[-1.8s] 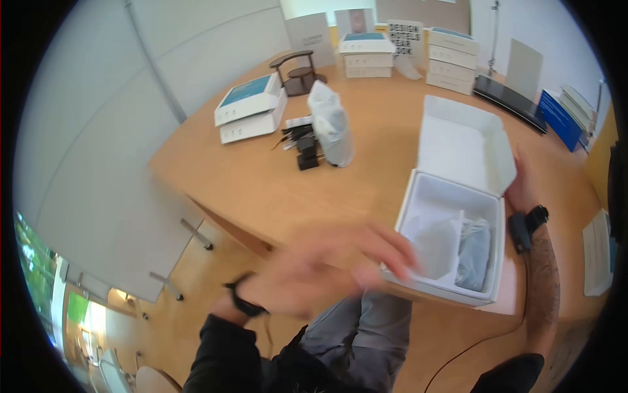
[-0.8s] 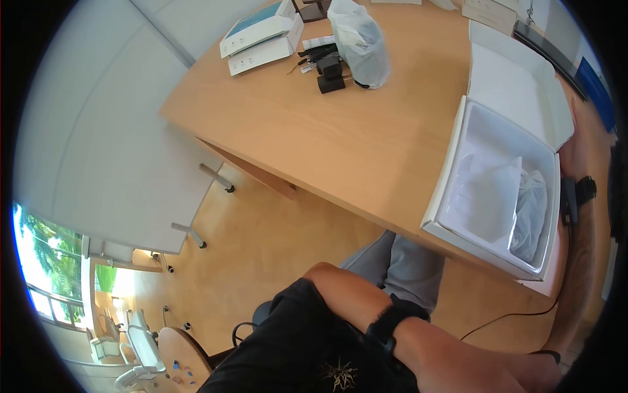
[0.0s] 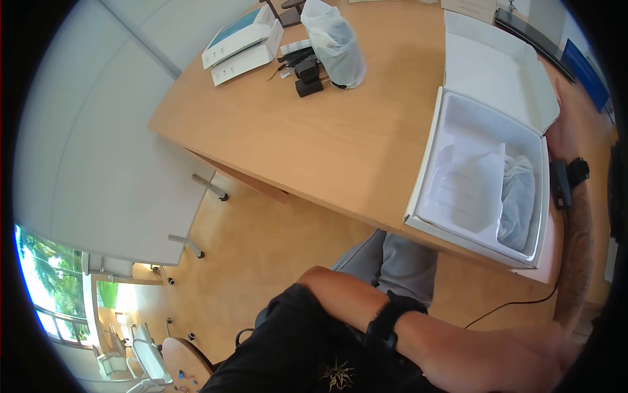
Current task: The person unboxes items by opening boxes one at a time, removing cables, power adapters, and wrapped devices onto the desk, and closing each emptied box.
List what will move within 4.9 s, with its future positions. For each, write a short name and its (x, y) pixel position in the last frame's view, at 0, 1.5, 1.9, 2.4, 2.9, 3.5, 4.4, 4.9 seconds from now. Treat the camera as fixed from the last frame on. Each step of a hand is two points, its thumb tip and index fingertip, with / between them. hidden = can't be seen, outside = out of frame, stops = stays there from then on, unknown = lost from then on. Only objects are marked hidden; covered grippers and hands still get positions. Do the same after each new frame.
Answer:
device in loose white wrapping: (516, 201) (516, 201) (520, 217) (517, 221) (525, 229) (539, 241) (366, 46) (344, 73)
right hand: (555, 76)/(525, 67) (556, 77)/(527, 76) (556, 80)/(528, 74) (551, 82)/(525, 73) (550, 81)/(525, 76) (549, 85)/(524, 82) (557, 86)/(531, 74) (556, 86)/(530, 73)

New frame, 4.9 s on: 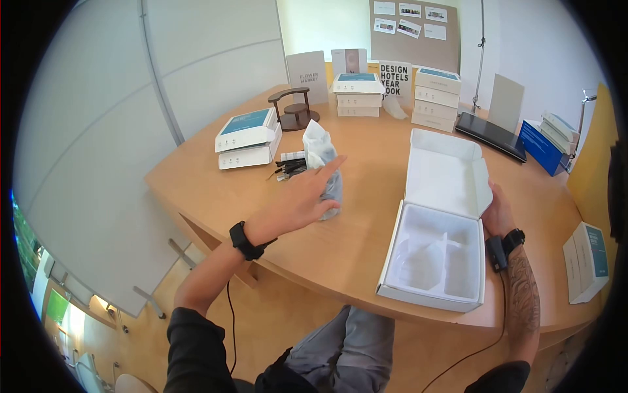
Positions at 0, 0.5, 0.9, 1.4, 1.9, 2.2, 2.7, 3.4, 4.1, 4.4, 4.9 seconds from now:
white and teal radio box: (436, 236) (436, 236) (439, 234) (435, 219) (434, 217) (436, 218) (432, 219) (420, 232) (414, 233) (416, 235) (410, 233)
left hand: (333, 207)/(342, 155) (335, 216)/(339, 165) (378, 301)/(392, 262) (381, 264)/(387, 231) (381, 260)/(386, 227) (391, 258)/(381, 195) (389, 265)/(377, 196) (364, 283)/(382, 245) (362, 295)/(371, 263) (358, 291)/(371, 264) (360, 288)/(368, 263)
right hand: (491, 179)/(471, 175) (491, 179)/(472, 173) (493, 189)/(471, 177) (477, 216)/(469, 179) (478, 217)/(470, 180) (475, 214)/(467, 179) (476, 213)/(463, 183) (466, 225)/(450, 197) unknown

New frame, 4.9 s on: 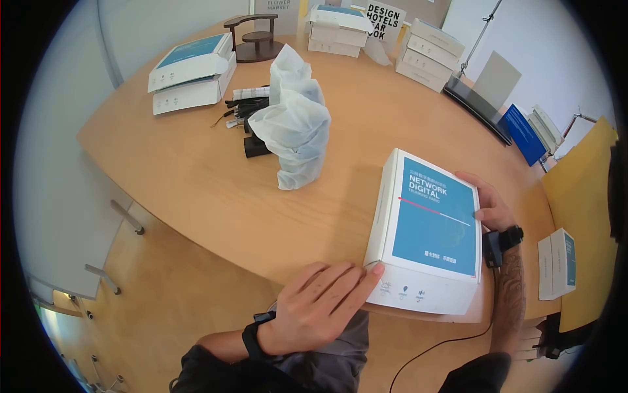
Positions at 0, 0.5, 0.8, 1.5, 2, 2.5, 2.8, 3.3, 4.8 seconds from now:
white and teal radio box: (428, 228) (429, 224) (428, 234) (427, 239) (428, 244) (428, 246) (427, 242) (425, 232) (145, 61)
left hand: (354, 293)/(372, 268) (371, 294)/(387, 251) (368, 311)/(387, 269) (372, 313)/(390, 275) (375, 318)/(390, 275) (375, 319)/(390, 275) (371, 312)/(388, 274) (366, 286)/(384, 270) (141, 151)/(107, 106)
right hand: (475, 217)/(455, 175) (472, 217)/(455, 173) (488, 241)/(493, 212) (447, 311)/(488, 268) (459, 317)/(486, 275) (463, 310)/(488, 268) (461, 307)/(486, 265) (462, 296)/(470, 265) (447, 306)/(456, 290)

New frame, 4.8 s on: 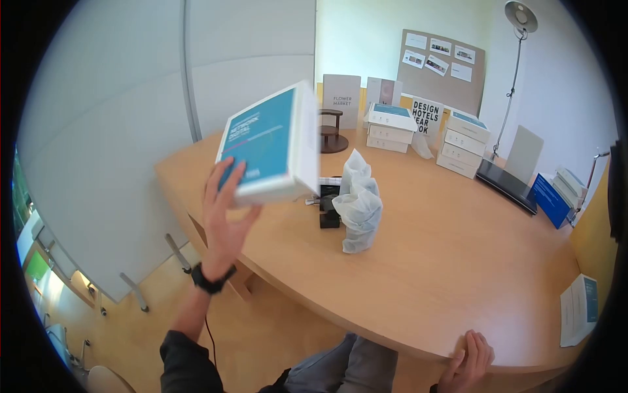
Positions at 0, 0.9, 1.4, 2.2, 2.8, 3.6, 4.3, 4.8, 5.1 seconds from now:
white and teal radio box: (269, 145) (276, 128) stops
white and teal radio box: (585, 308) (585, 308) (585, 308) (576, 304) (484, 302) (466, 301) (469, 292) (470, 286) (470, 286)
left hand: (254, 203)/(243, 166) (260, 148)/(262, 120) (283, 257)/(287, 234) (293, 257)/(297, 240) (284, 257)/(291, 241) stops
right hand: (462, 346)/(470, 333) (462, 349)/(465, 336) (471, 358)/(485, 340) (562, 337)/(582, 311) (453, 352)/(477, 321) (542, 286)/(555, 258) (488, 269)/(486, 261) (486, 290)/(482, 285) (483, 288)/(476, 284)

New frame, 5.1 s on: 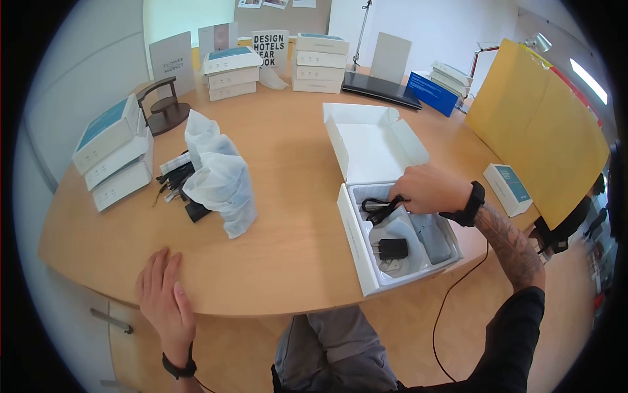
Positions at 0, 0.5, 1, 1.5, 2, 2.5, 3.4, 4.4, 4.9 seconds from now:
coiled black cable bundle: (382, 208) (397, 179) (351, 272) (375, 258) (213, 212) (161, 153) (174, 172) stops
black power adapter: (392, 249) (392, 249) (392, 249) (392, 249) (392, 249) (392, 249) (392, 249) (305, 211) (162, 219)
left hand: (175, 284)/(173, 259) (191, 295)/(183, 269) (354, 303)/(378, 262) (337, 308)/(378, 262) (212, 247)/(194, 203) (165, 160)/(163, 148) (299, 225)/(312, 198) (309, 239)/(307, 183) (166, 229)/(156, 208)
right hand: (406, 202)/(396, 199) (425, 184)/(419, 179) (391, 257)/(392, 250) (390, 260)/(383, 253) (454, 167)/(448, 140) (423, 158)/(420, 144) (412, 155)/(406, 151) (414, 167)/(412, 158) (416, 167)/(412, 157)

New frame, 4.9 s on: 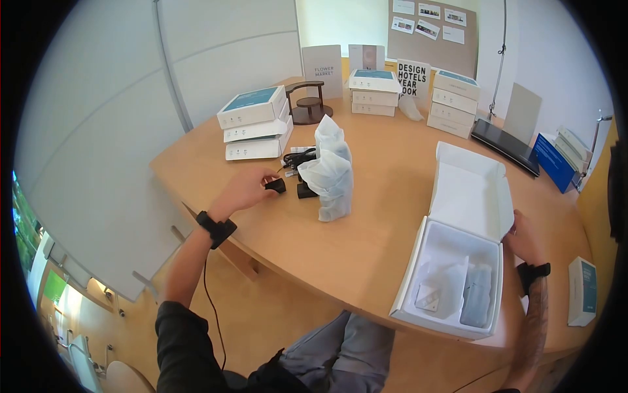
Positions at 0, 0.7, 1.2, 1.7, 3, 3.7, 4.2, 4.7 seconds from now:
black power adapter: (276, 186) (289, 191) stops
device in translucent gray sleeve: (477, 295) (477, 295) (477, 295) (477, 295) (477, 295) (502, 296) (500, 315) (353, 241)
left hand: (275, 194)/(275, 176) (291, 202)/(293, 182) (299, 200)/(296, 185) (299, 198)/(298, 184) (475, 303)/(477, 272) (470, 321)/(505, 288) (470, 334)/(493, 299) (358, 274)/(350, 207)

